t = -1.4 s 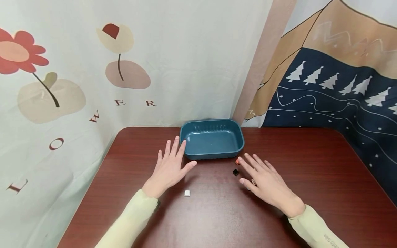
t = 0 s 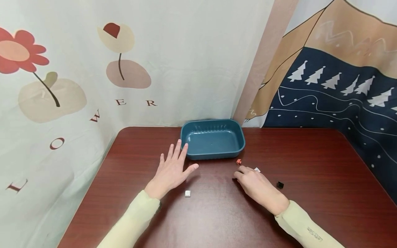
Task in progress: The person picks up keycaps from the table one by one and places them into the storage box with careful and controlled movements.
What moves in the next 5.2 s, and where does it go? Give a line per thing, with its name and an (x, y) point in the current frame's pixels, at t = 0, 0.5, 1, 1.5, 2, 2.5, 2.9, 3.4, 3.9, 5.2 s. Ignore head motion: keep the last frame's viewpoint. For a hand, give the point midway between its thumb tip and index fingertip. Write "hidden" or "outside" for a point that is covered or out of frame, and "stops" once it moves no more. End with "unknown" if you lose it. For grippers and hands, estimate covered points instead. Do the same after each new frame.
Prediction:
black keycap: hidden hidden hidden hidden (228, 139) (227, 142) (228, 144) (229, 146) stops
right hand: (232, 180) (233, 170) (233, 163) (227, 149) (221, 140) (221, 142) (222, 143) (223, 142) (233, 147) (272, 164)

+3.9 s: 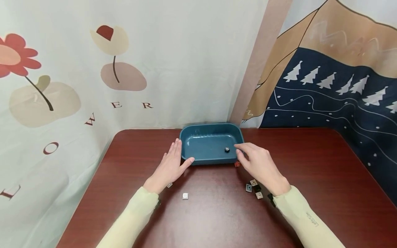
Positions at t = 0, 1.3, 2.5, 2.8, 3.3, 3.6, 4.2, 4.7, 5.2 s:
black keycap: (278, 186) (278, 186) (278, 184) (278, 183) (282, 177) (280, 170) (269, 159) (245, 145) (236, 150)
right hand: (230, 149) (270, 165) (267, 178) (270, 185) (274, 178) (272, 172) (261, 159) (237, 146) (222, 146)

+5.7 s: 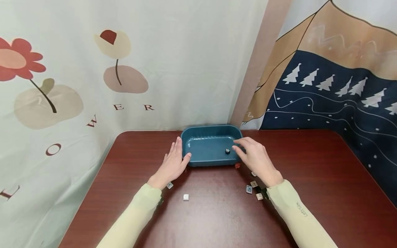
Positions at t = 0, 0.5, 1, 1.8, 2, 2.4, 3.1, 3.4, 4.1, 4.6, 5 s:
black keycap: (229, 154) (221, 158) stops
white keycap: (254, 174) (254, 174) (254, 174) (255, 173) (257, 173) (259, 163) (243, 148) (235, 146) (224, 158) stops
right hand: (229, 146) (249, 159) (252, 171) (249, 175) (251, 175) (253, 164) (236, 149) (228, 147) (238, 148) (245, 154) (235, 164)

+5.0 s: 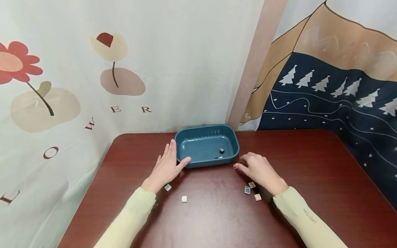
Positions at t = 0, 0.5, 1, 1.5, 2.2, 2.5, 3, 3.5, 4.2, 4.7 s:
red keycap: (235, 167) (237, 167) (250, 165) (255, 160) (238, 149) (233, 149) (225, 157) stops
right hand: (233, 165) (234, 169) (245, 166) (249, 161) (233, 149) (227, 149) (231, 151) (240, 162) (247, 180) (244, 186)

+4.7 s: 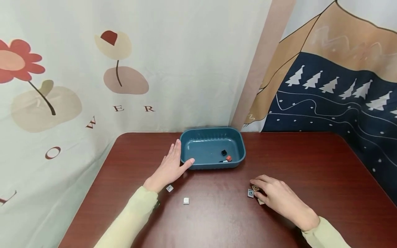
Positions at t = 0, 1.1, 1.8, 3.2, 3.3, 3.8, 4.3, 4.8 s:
black and beige keycap: (255, 187) (254, 186) (252, 176) (230, 150) (228, 150) (221, 153) (220, 159) (220, 159)
right hand: (247, 189) (246, 188) (245, 177) (223, 151) (220, 151) (214, 154) (218, 158) (234, 176)

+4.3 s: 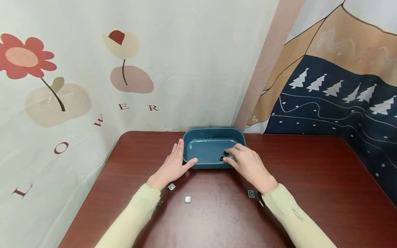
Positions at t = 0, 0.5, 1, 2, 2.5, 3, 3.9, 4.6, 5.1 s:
gray-blue keycap: (251, 194) (251, 194) (251, 194) (247, 195) (247, 193) (248, 185) (245, 163) (234, 150) (228, 152)
right hand: (220, 158) (236, 176) (244, 191) (242, 197) (242, 194) (242, 185) (236, 164) (226, 151) (221, 151)

